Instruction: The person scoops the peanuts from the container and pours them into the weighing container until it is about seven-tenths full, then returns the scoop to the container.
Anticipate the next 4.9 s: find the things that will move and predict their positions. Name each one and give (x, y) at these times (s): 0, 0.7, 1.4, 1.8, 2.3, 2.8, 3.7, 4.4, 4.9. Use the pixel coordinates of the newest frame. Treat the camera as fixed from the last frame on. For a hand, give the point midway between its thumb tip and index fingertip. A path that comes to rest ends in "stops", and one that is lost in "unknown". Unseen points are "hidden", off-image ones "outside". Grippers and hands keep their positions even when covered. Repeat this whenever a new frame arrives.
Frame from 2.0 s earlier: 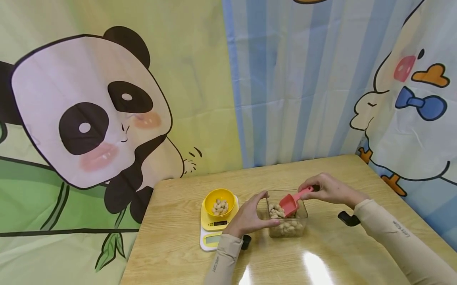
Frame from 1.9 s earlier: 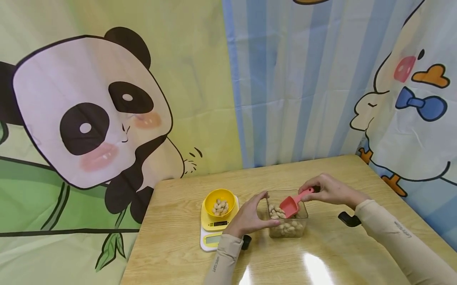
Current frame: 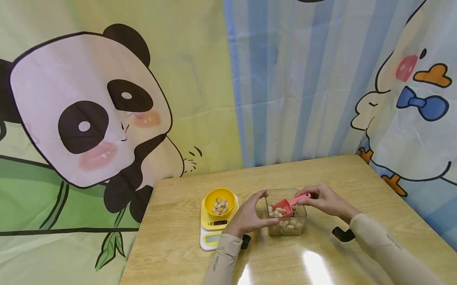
pink plastic scoop: (288, 205) (291, 204) (292, 203) (293, 201) (293, 199) (293, 191) (278, 166) (260, 161) (252, 166)
right hand: (297, 201) (305, 201) (307, 201) (308, 200) (310, 198) (311, 190) (295, 164) (276, 158) (266, 161)

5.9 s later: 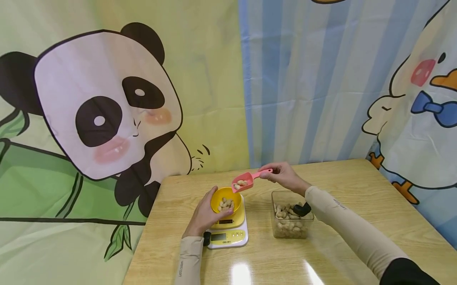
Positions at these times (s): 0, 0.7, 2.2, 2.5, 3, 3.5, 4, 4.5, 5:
pink plastic scoop: (248, 180) (244, 185) (299, 191) (299, 202) (297, 206) (294, 207) (291, 207) (294, 203) (295, 201)
left hand: (222, 199) (222, 199) (272, 204) (278, 207) stops
right hand: (259, 174) (251, 180) (314, 186) (311, 196) (305, 203) (302, 205) (302, 202) (307, 199) (311, 196)

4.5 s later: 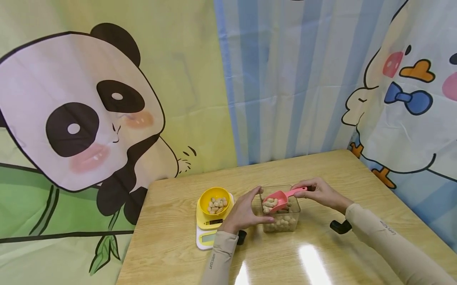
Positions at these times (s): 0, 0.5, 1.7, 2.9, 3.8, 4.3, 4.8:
pink plastic scoop: (281, 198) (282, 196) (274, 177) (243, 167) (233, 183) (232, 189) (233, 190)
left hand: (267, 203) (266, 203) (254, 197) (211, 198) (209, 202) stops
right hand: (293, 193) (297, 190) (289, 173) (256, 163) (244, 177) (240, 184) (239, 185)

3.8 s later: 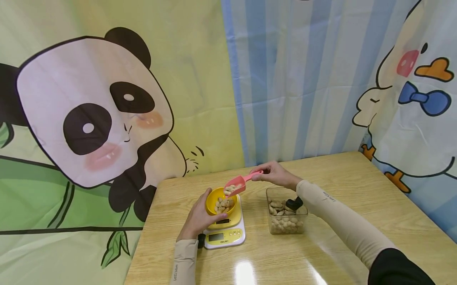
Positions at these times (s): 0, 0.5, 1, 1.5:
right hand: (250, 178) (246, 184) (245, 186) (249, 180)

